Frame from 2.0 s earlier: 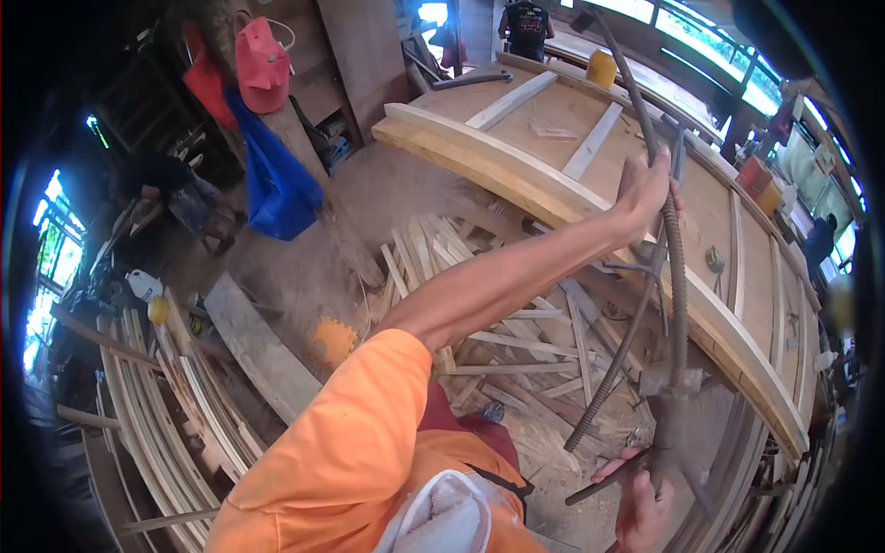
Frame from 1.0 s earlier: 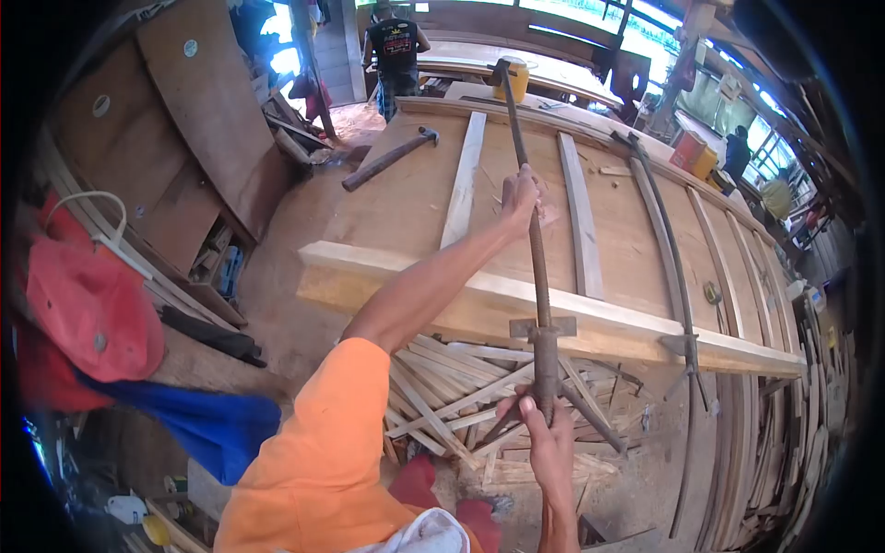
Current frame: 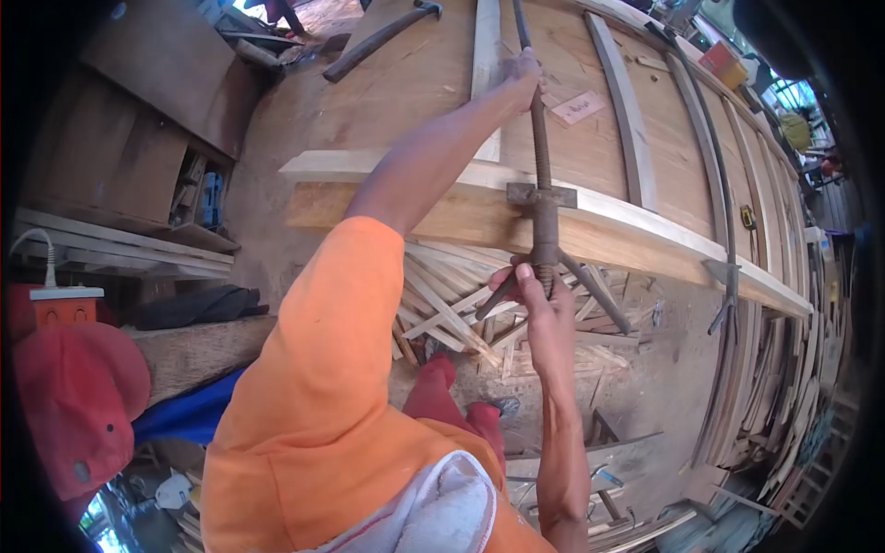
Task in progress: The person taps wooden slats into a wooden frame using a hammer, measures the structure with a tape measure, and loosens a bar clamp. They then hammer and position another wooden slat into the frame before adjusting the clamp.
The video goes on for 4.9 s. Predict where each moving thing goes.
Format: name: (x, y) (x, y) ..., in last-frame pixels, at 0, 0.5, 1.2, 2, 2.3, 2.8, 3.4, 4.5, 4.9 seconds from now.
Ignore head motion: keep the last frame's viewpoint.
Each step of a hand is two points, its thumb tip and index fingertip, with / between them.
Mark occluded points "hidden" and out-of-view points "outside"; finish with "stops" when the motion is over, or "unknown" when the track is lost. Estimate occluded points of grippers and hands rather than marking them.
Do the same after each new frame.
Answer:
short metal bar clamp: (539, 131) (539, 123) (536, 113) (537, 120) (543, 122) (542, 119) (538, 119) (536, 119) (543, 113)
left hand: (531, 46)/(538, 59) (530, 42)/(539, 59) (530, 41)/(537, 57) (532, 48)/(538, 60) (534, 45)/(540, 63) (539, 46)/(540, 64) (539, 49)/(539, 64) (546, 59)/(543, 69) (540, 51)/(533, 63)
right hand: (528, 261)/(512, 263) (566, 291)/(571, 268) (601, 311)/(596, 287) (569, 396)/(556, 363) (533, 328)/(580, 275) (522, 321)/(508, 319) (514, 359)/(512, 360) (618, 333)/(621, 313) (550, 304)/(554, 252)

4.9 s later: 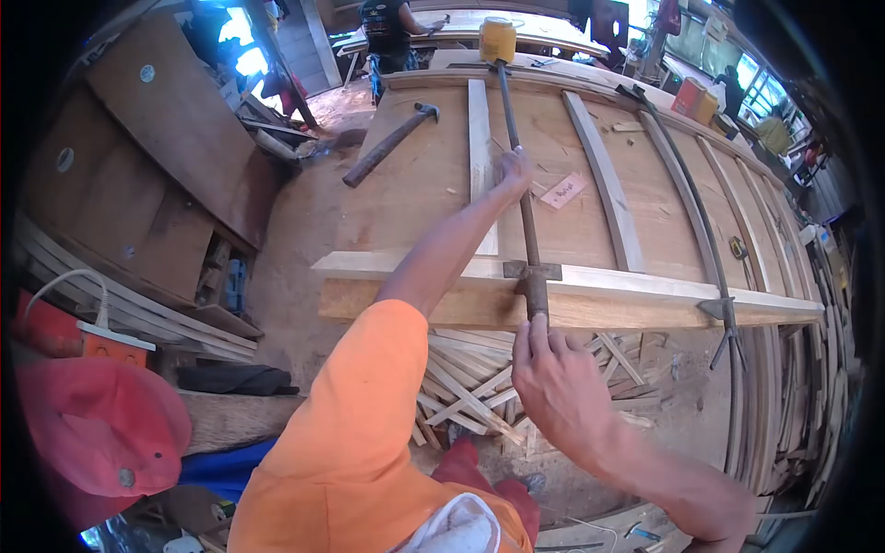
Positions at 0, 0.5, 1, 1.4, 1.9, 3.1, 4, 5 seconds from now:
left hand: (523, 146)/(519, 157) (533, 156)/(528, 154) (525, 143)/(530, 160) (519, 145)/(521, 160) (500, 237)/(477, 218) (518, 348)/(512, 352) (524, 334)/(513, 312) (655, 360)/(619, 363)
right hand: (538, 367)/(537, 326) (603, 337)/(604, 329) (573, 322)/(586, 337) (554, 328)/(565, 335) (557, 333)/(563, 336) (546, 318)/(566, 342) (560, 324)/(560, 342) (501, 331)/(482, 356)

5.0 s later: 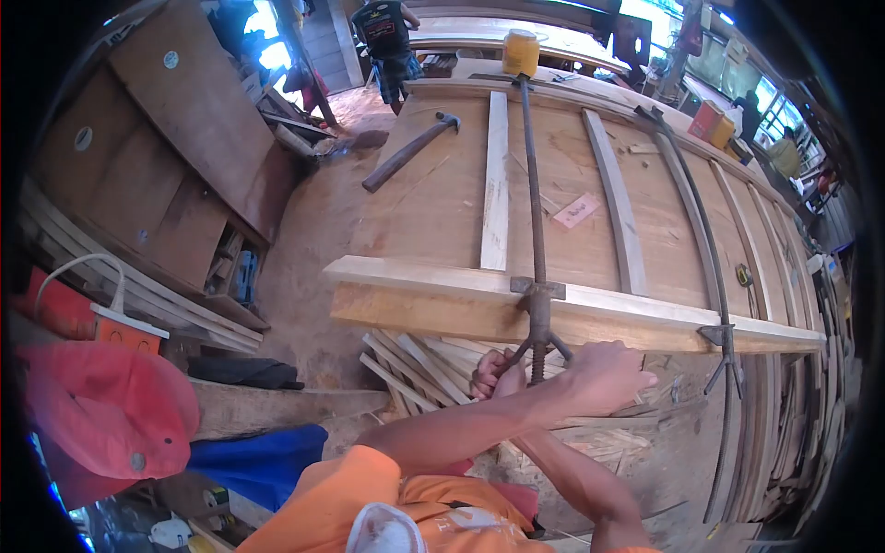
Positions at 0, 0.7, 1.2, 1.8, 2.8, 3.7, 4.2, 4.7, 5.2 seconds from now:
short metal bar clamp: (536, 214) (538, 211) (539, 211) (538, 211) (540, 177) stops
left hand: (651, 382)/(616, 383) (483, 345)/(489, 366) (515, 332)/(502, 363) (613, 344)/(591, 346) (499, 353)/(491, 337) (631, 175)/(604, 162) (619, 176)/(600, 161) stops
right hand: (506, 344)/(486, 366) (598, 355)/(601, 358) (568, 327)/(575, 356) (536, 357)/(531, 374) (647, 302)/(637, 304) (740, 200)/(736, 200) (724, 205)/(718, 210) (412, 170)/(406, 158) (399, 162)/(391, 154)

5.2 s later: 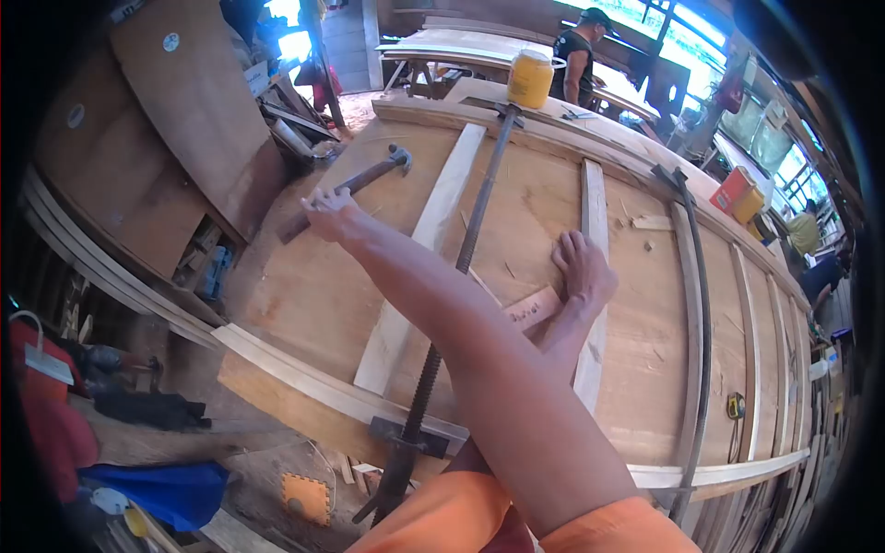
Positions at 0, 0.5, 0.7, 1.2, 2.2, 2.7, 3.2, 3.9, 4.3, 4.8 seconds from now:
claw hammer: (348, 188) (371, 225) (370, 224) (607, 140) (618, 197) (633, 158) (618, 201) (628, 202) (624, 198) (699, 245)
left hand: (603, 264)/(585, 241) (600, 262)/(580, 235) (606, 265)/(585, 240) (612, 268)/(588, 229) (614, 253)/(591, 224) (612, 253)/(591, 225) (614, 256)/(592, 224) (613, 252)/(593, 221) (607, 244)/(591, 220) (620, 251)/(598, 217)
right hand: (309, 214)/(305, 201) (364, 211)/(376, 189) (363, 193)/(390, 182) (659, 140)/(654, 139) (640, 176)/(645, 180) (663, 148)/(662, 156) (637, 185)/(640, 192) (648, 187)/(650, 199) (641, 166)/(649, 170) (683, 221)/(685, 219)

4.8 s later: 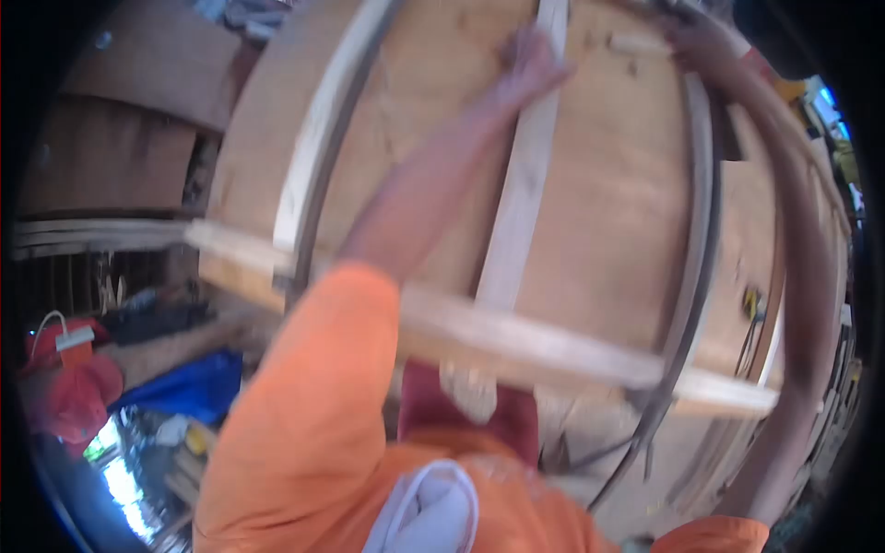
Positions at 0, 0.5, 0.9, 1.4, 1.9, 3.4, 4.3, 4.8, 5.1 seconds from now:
long metal bar clamp: (701, 290) (701, 290) (701, 290) (701, 290) (701, 290) (701, 290) (701, 290) (701, 290) (682, 333)
claw hammer: (712, 83) (605, 432) (522, 467) (526, 449) (624, 478) (766, 224) (764, 235) stops
pale wooden slat: (696, 221) (696, 221) (696, 221) (696, 221) (696, 221) (696, 221) (757, 232) (752, 287) (789, 366)
left hand: (578, 63)/(542, 25) (567, 102)/(515, 42) (559, 111)/(517, 52) (566, 113)/(521, 53) (568, 113)/(523, 52) (700, 199)/(707, 169) (737, 229)/(743, 193) (730, 230)/(734, 198) (738, 237)/(741, 202)
right hand: (656, 25)/(665, 27) (586, 472)/(626, 448) (492, 508)/(522, 476) (509, 493)/(539, 471) outside/(593, 533) (778, 214)/(780, 208) (724, 228)/(728, 234) (739, 241)/(735, 241) (687, 447)/(677, 441)

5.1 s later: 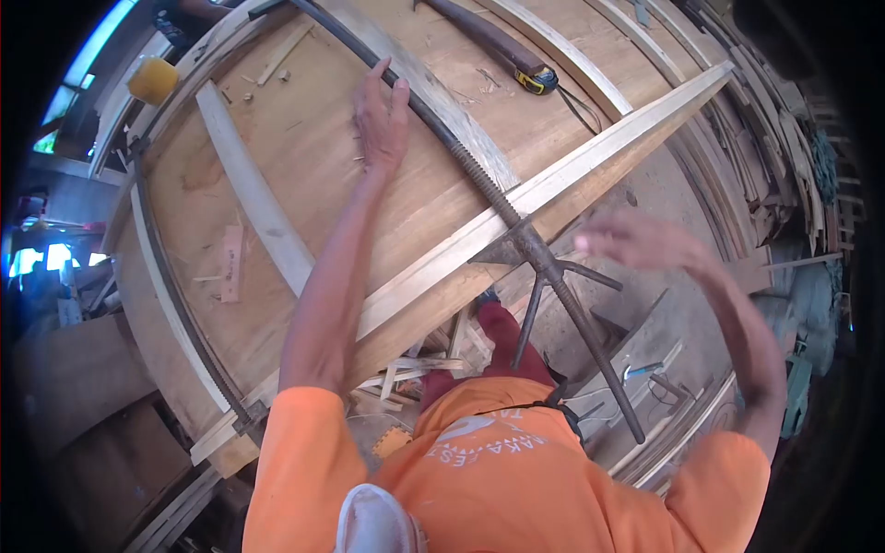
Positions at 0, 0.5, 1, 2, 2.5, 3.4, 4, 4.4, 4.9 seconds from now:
long metal bar clamp: (477, 173) (484, 186) (472, 170) (444, 146) (456, 158) (455, 186) (452, 181) (440, 168) (436, 167)
pale wooden slat: (440, 100) (440, 100) (440, 100) (359, 95) (404, 86) (428, 94) (414, 102) (380, 81) (424, 13)
left hand: (407, 77)/(387, 57) (432, 93)/(387, 63) (429, 94)/(372, 63) (395, 79)/(384, 86) (402, 79)/(390, 92) (390, 86)/(384, 100) (383, 84)/(384, 98) stops
right hand: (574, 233)/(580, 237) (612, 289)/(616, 295) (692, 316)/(673, 358) (421, 103)/(433, 93) (420, 103)/(448, 92) (423, 106)/(457, 99) (403, 112)/(432, 96) (402, 105)/(430, 91) (424, 16)/(457, 17)

